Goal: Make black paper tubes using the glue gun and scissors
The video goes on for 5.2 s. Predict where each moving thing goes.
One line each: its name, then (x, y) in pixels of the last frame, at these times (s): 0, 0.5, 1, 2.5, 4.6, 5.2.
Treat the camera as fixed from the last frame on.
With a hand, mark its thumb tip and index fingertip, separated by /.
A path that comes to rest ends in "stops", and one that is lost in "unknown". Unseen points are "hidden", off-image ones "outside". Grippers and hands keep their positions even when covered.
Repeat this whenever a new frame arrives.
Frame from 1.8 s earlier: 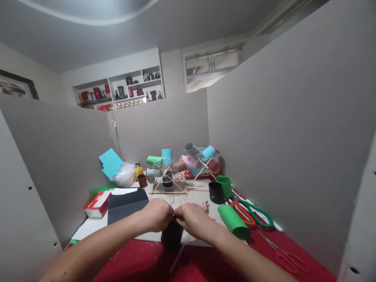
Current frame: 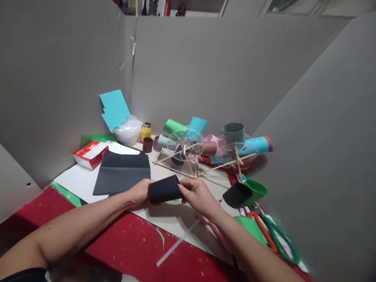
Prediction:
black paper tube: (164, 190) (162, 183) (166, 187) (177, 192) (171, 183) (169, 193)
left hand: (166, 192)/(164, 197) (164, 184)/(166, 191) (167, 192)/(168, 196) (164, 182)/(164, 184) (163, 198)/(176, 198) (165, 198)/(166, 202)
right hand: (175, 186)/(181, 196) (177, 185)/(175, 188) (176, 183)/(178, 191) (189, 186)/(190, 196) (199, 220)/(187, 206) (176, 201)/(174, 208)

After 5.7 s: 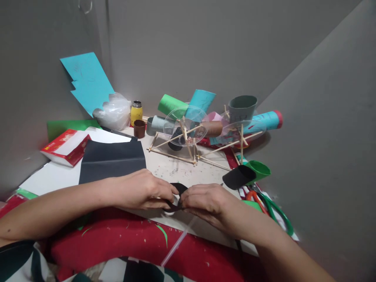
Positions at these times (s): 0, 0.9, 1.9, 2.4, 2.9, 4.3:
black paper tube: (176, 196) (173, 188) (171, 183) (171, 184) (166, 186) (188, 178)
left hand: (169, 209)/(173, 213) (169, 207)/(166, 211) (169, 195)/(166, 194) (165, 180)/(178, 176) (164, 168)/(166, 171) (169, 179)/(169, 183)

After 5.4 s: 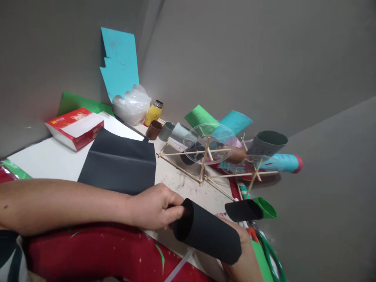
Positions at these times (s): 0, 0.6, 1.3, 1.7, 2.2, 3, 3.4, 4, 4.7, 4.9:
black paper tube: (207, 231) (194, 225) (175, 228) (175, 228) (189, 245) (208, 234) (201, 214) stops
left hand: (181, 212)/(173, 223) (184, 218)/(181, 220) (188, 234)/(177, 231) (187, 234)/(178, 228) (194, 233)/(195, 221) (201, 195)/(189, 211) (199, 199)/(182, 208) (203, 223)/(196, 222) (197, 220)/(194, 219) (196, 209)/(187, 215)
right hand: (201, 232)/(198, 226) (196, 232)/(206, 254) (208, 243)/(225, 270) (201, 238)/(214, 261) (223, 244)/(207, 241) (240, 246)/(220, 243) (233, 233)/(231, 224) (205, 224)/(198, 217) (203, 223)/(196, 214) (202, 223)/(195, 213)

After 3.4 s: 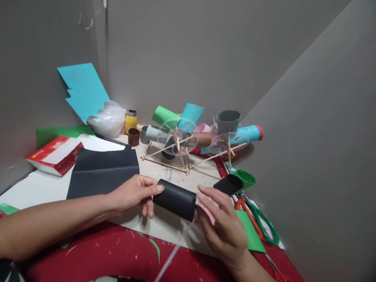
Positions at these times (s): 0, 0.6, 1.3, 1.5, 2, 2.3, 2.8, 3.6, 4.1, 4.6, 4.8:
black paper tube: (175, 200) (178, 199) (178, 198) (179, 199) (175, 197) (172, 195) (169, 195) (185, 191) (178, 194) (190, 190) (179, 197)
left hand: (167, 188)/(159, 199) (172, 206)/(173, 208) (170, 206)/(172, 207) (168, 197)/(166, 205) (167, 195)/(168, 201) (168, 194)/(171, 199) (171, 195)/(170, 203) (164, 182)/(164, 180) (167, 220)/(171, 177) (158, 186)/(160, 165) (157, 183)/(159, 165)
right hand: (203, 208)/(194, 200) (180, 207)/(175, 203) (178, 207)/(174, 202) (178, 207)/(174, 201) (180, 205)/(176, 210) (182, 202)/(182, 215) (184, 202)/(181, 213) (203, 188)/(204, 199) (191, 193)/(189, 198) (206, 198)/(205, 204) (184, 201)/(183, 204)

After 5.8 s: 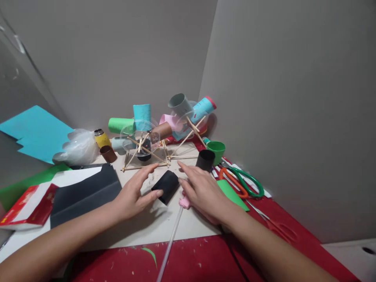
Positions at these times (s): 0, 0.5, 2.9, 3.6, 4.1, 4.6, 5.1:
black paper tube: (166, 186) (167, 196) (190, 164) stops
left hand: (159, 193)/(159, 166) (176, 188)/(172, 182) (194, 167)/(191, 168) (194, 166)/(196, 164) (191, 171)/(195, 159) (189, 169)/(194, 156) (191, 170)/(186, 145)

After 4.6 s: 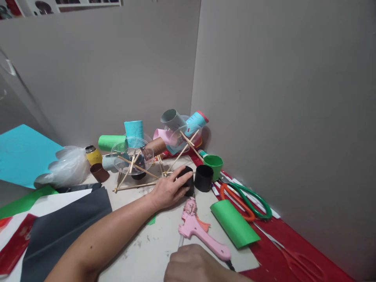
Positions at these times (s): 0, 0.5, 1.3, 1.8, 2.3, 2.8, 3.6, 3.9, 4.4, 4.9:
left hand: (187, 189)/(191, 173) (189, 189)/(181, 161) (196, 187)/(189, 163) (196, 192)/(190, 166) (196, 194)/(188, 165) (195, 192)/(191, 169) (196, 191)/(192, 173) (195, 191)/(191, 171) (195, 190)/(191, 172) (193, 186)/(188, 170)

